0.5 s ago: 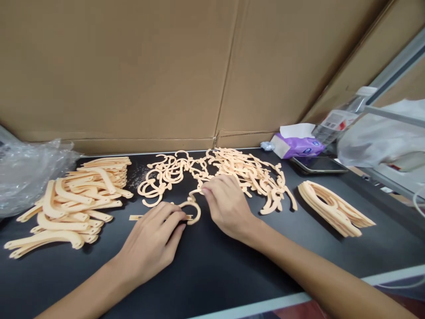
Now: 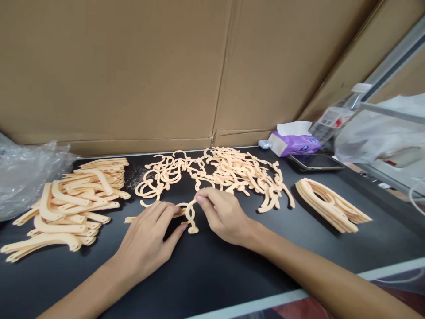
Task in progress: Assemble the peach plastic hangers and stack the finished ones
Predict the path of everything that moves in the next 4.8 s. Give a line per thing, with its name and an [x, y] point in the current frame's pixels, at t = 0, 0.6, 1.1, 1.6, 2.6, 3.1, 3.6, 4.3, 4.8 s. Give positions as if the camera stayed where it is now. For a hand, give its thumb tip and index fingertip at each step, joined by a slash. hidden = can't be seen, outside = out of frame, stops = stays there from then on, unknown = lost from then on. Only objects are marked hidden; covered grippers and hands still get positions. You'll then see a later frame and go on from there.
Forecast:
peach plastic hanger arm: [155, 216] [159, 223] [160, 221] [161, 221] [160, 228] [158, 218] [157, 212] [161, 216] [163, 218]
peach plastic hanger hook: [191, 213] [193, 201] [193, 203] [194, 206] [191, 215] [183, 207] [190, 184] [194, 195] [187, 200]
peach plastic hanger hook: [186, 208] [177, 191] stops
left hand: [181, 223]/[181, 217] [178, 225]/[183, 218] [180, 226]/[189, 221] [180, 228]/[195, 222] [181, 228]/[194, 222] [177, 220]/[190, 210] [177, 220]/[184, 217] [178, 224]/[185, 225] [180, 225]/[186, 226]
right hand: [200, 198]/[195, 202] [206, 190]/[202, 193] [208, 191]/[203, 193] [205, 193]/[199, 196] [192, 210]/[189, 202] [192, 216]/[197, 222] [195, 200]/[194, 204] [193, 206]/[194, 214] [190, 213]/[190, 220]

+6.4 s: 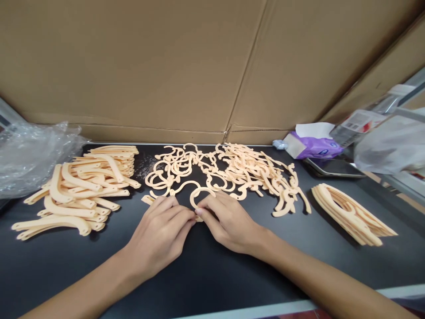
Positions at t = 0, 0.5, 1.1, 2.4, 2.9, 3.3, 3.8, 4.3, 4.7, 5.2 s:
peach plastic hanger arm: [171, 209] [163, 204] [167, 210] [177, 200] [179, 195] [179, 195] [167, 189] [171, 194] [172, 203] [168, 207]
peach plastic hanger hook: [196, 195] [198, 187] [204, 191] [212, 178] [214, 174] [213, 173] [200, 172] [202, 174] [196, 183] [184, 201]
peach plastic hanger arm: [53, 221] [53, 221] [53, 221] [126, 239] [203, 220] [204, 215] [197, 213] [221, 187] [222, 181] [225, 183]
left hand: [192, 219]/[195, 220] [183, 210]/[194, 203] [189, 215]/[198, 210] [149, 282]/[159, 248] [203, 228]/[216, 203] [205, 201]/[212, 190] [188, 188]/[193, 184] [192, 195]/[198, 192] [195, 201]/[199, 199] [199, 207]/[204, 197]
right hand: [201, 209]/[199, 216] [216, 188]/[220, 201] [207, 210]/[204, 204] [206, 198]/[207, 205] [210, 193]/[207, 197] [210, 195]/[205, 197] [204, 220]/[197, 205] [224, 193]/[208, 189] [224, 187]/[214, 178] [221, 191]/[213, 182]

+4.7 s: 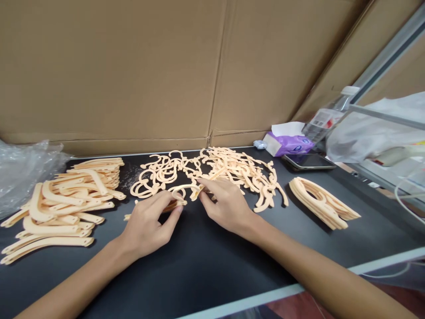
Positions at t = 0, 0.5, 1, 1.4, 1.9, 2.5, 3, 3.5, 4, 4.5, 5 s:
peach plastic hanger arm: [155, 211] [152, 215] [133, 212] [138, 215] [142, 213] [142, 217] [141, 219] [144, 219] stops
peach plastic hanger hook: [178, 189] [167, 208] [126, 198] [135, 205] [156, 197] [171, 201] [178, 197] [175, 192] [185, 205] [187, 214] [186, 207]
peach plastic hanger arm: [203, 184] [205, 187] [193, 178] [206, 188] [217, 197] [216, 201] [211, 220] [216, 207] [212, 201] [214, 214] [214, 203]
left hand: [178, 207]/[181, 204] [182, 211]/[187, 202] [171, 193]/[175, 186] [179, 205]/[187, 202] [170, 205]/[179, 201] [172, 207]/[176, 204] [173, 212]/[178, 205] [175, 211]/[182, 203] [175, 218]/[176, 221] [180, 217]/[177, 221] [179, 218]/[177, 222]
right hand: [205, 190]/[196, 182] [203, 194]/[195, 186] [197, 197]/[196, 195] [188, 206]/[190, 196] [189, 207]/[185, 205] [190, 203]/[186, 202] [183, 216]/[177, 210] [189, 208]/[185, 207] [185, 213]/[182, 217] [183, 220]/[173, 219] [184, 213]/[176, 207]

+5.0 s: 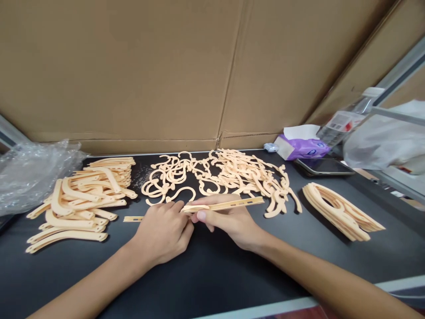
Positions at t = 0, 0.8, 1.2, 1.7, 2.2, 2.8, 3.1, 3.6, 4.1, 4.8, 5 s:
peach plastic hanger arm: [154, 216] [168, 211] [169, 205] [175, 210] [174, 212] [173, 212] [173, 206] [158, 194] [156, 197] [157, 212] [160, 214]
peach plastic hanger hook: [195, 207] [194, 186] [194, 192] [206, 216] [206, 219] [190, 208] [184, 191] [172, 167] [177, 171] [182, 183] [184, 187]
peach plastic hanger arm: [226, 206] [238, 188] [233, 192] [234, 194] [235, 196] [238, 195] [233, 193] [211, 191] [204, 207] [210, 214] [217, 216]
left hand: [188, 218]/[186, 222] [193, 206]/[195, 208] [192, 205]/[196, 206] [195, 212]/[206, 213] [193, 219]/[203, 217] [193, 214]/[199, 212] [191, 209]/[193, 209] [181, 192]/[183, 190] [178, 195]/[178, 193] [183, 202]/[185, 202] [186, 218]/[192, 211]
right hand: [195, 214]/[187, 208] [214, 187]/[209, 184] [209, 200]/[207, 200] [214, 205]/[208, 206] [214, 210]/[208, 211] [212, 208]/[207, 208] [207, 203]/[205, 203] [223, 175]/[222, 176] [204, 208]/[212, 213] [203, 212]/[212, 216] [204, 209]/[210, 211]

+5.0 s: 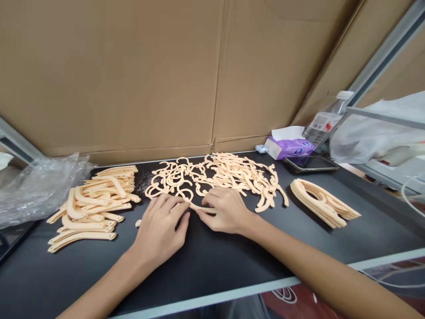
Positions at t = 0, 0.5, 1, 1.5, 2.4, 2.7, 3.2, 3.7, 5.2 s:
peach plastic hanger arm: [163, 214] [160, 216] [160, 216] [160, 216] [161, 211] [159, 204] [148, 207] [148, 218] [151, 208]
peach plastic hanger hook: [183, 189] [177, 185] [177, 185] [177, 185] [180, 188] [176, 181] [165, 181] hidden [170, 194]
peach plastic hanger arm: [209, 210] [201, 214] [201, 214] [201, 214] [209, 212] [207, 201] [194, 197] [202, 198] [200, 210]
left hand: [185, 215]/[190, 209] [179, 263]/[186, 229] [180, 265]/[185, 231] [180, 264]/[186, 231] [180, 207]/[189, 196] [176, 201]/[184, 190] [171, 203]/[177, 200] [204, 198]/[199, 194] [210, 214]/[213, 219]
right hand: [201, 207]/[206, 209] [198, 232]/[197, 224] [194, 276]/[193, 231] [194, 277]/[194, 231] [194, 276]/[194, 233] [221, 244]/[212, 235] [228, 198]/[221, 199] [222, 196]/[223, 201] [227, 212]/[232, 222]

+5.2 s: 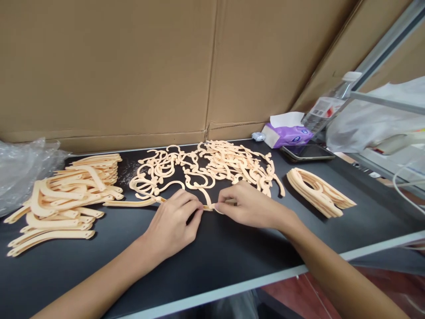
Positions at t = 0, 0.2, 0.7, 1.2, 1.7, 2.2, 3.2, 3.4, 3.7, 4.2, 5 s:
peach plastic hanger arm: [133, 204] [134, 203] [133, 202] [133, 202] [132, 202] [131, 203] [122, 207] [121, 209] [124, 208] [139, 165] [142, 163]
peach plastic hanger hook: [155, 188] [157, 195] [156, 193] [155, 193] [155, 192] [154, 194] [139, 189] [134, 191] [133, 191] [161, 129] [172, 124]
peach plastic hanger arm: [189, 206] [189, 206] [189, 205] [190, 206] [190, 206] [189, 207] [183, 204] [183, 204] [183, 203] [198, 172] [201, 171]
small curved peach plastic clip: [218, 209] [217, 211] [218, 210] [218, 211] [218, 210] [217, 209] [207, 203] [207, 202] [203, 203] hidden hidden
left hand: [201, 208]/[205, 213] [202, 209]/[205, 214] [203, 209]/[205, 215] [202, 209]/[205, 214] [202, 209]/[205, 215] [203, 209]/[206, 216] [197, 203]/[198, 209] [197, 203]/[199, 209] [197, 204]/[201, 208] [195, 205]/[204, 200] [196, 206]/[195, 209]
right hand: [220, 205]/[225, 216] [216, 206]/[222, 216] [217, 207]/[221, 216] [217, 207]/[222, 216] [218, 207]/[222, 215] [219, 205]/[226, 216] [213, 202]/[218, 210] [212, 202]/[215, 208] [205, 203]/[206, 203] [222, 181]/[219, 183] [223, 180]/[222, 182]

